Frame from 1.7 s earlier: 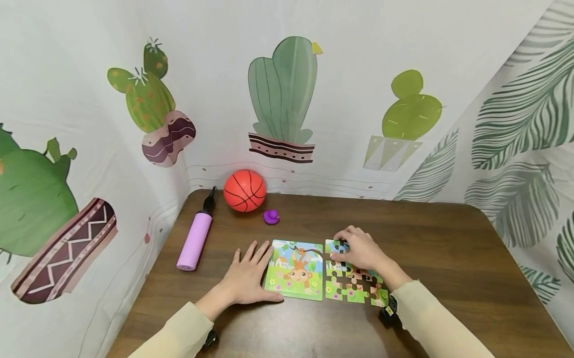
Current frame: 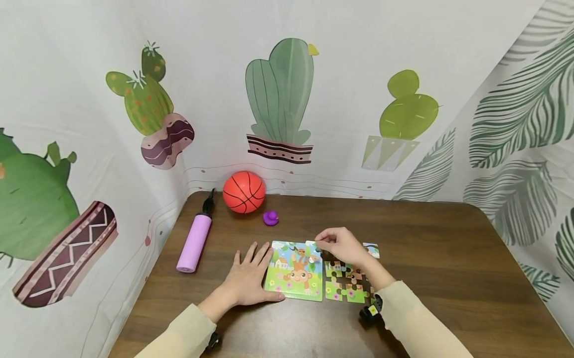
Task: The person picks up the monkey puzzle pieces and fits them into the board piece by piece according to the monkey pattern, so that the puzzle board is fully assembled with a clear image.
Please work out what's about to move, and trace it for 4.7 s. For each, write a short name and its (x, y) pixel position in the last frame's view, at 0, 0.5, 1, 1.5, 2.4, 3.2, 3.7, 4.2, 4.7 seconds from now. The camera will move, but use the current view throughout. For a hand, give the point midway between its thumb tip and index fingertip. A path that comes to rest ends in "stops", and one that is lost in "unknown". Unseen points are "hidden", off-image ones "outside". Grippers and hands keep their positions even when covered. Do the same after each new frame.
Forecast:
corner puzzle piece with sky and leaves: (313, 247) (284, 251) (281, 249) stops
right hand: (316, 244) (289, 249) (284, 247) (284, 262) (286, 255) (357, 246) (349, 250) stops

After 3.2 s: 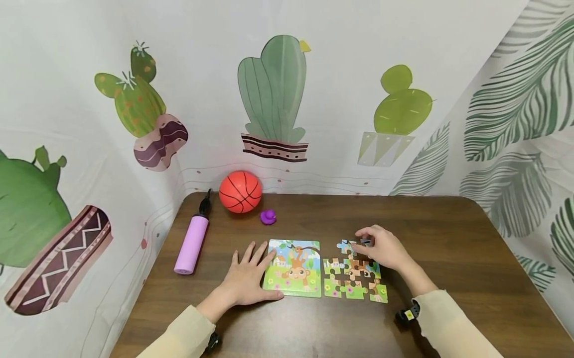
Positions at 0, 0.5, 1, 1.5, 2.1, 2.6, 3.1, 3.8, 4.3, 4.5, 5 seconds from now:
blue edge puzzle piece with monkey tail: (347, 246) (347, 244) (346, 244) (344, 244) (335, 238) (302, 246) (291, 248) stops
right hand: (355, 243) (346, 247) (347, 247) (346, 244) (337, 235) (304, 243) (293, 245) (290, 250) (286, 257) stops

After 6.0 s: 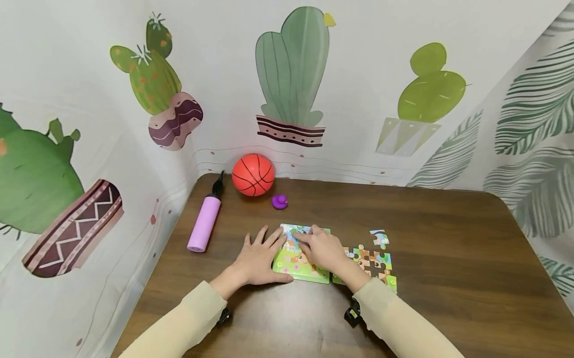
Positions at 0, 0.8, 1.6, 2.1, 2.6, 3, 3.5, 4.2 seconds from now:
corner puzzle piece with sky and branch: (380, 238) (380, 238) (380, 238) (380, 238) (380, 237) (380, 236) (382, 236) (340, 231)
right hand: (296, 240) (296, 239) (330, 229) (387, 236) (383, 236) (382, 238) (386, 235) (345, 228)

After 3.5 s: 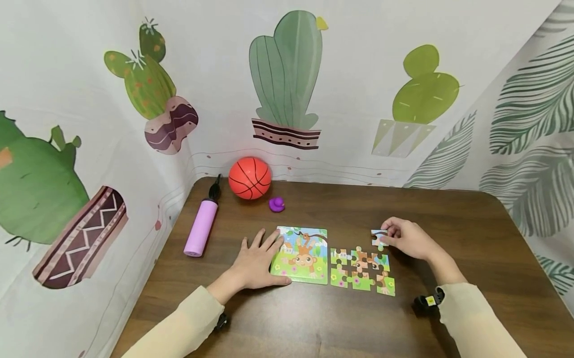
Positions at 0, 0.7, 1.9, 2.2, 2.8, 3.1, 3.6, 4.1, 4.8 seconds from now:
corner puzzle piece with sky and branch: (379, 238) (338, 233) (317, 238) stops
right hand: (384, 237) (342, 230) (311, 241) (310, 242) (310, 254) (309, 260) (307, 257) (311, 254) (344, 261)

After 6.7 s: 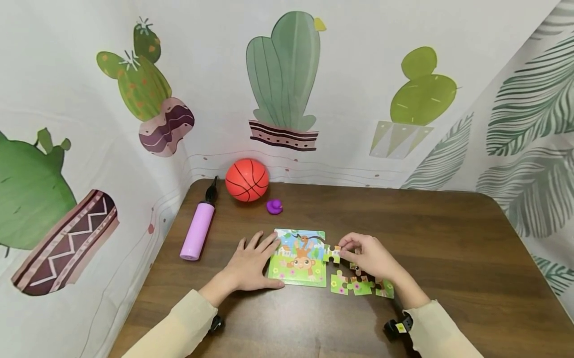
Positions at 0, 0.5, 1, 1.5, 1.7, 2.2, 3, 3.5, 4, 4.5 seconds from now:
green edge puzzle piece with little house: (332, 254) (300, 255) (285, 254) stops
right hand: (340, 253) (306, 252) (291, 251) (289, 255) (287, 261) (312, 252) (359, 258) stops

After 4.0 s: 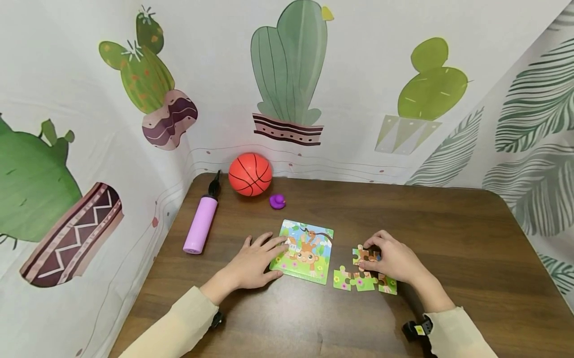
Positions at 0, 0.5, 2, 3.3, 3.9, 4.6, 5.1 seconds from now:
puzzle piece with orange monkey face: (362, 256) (363, 255) (363, 255) (360, 252) (342, 242) (319, 245) (309, 244)
right hand: (363, 258) (363, 258) (363, 258) (361, 248) (346, 239) (325, 242) (317, 243)

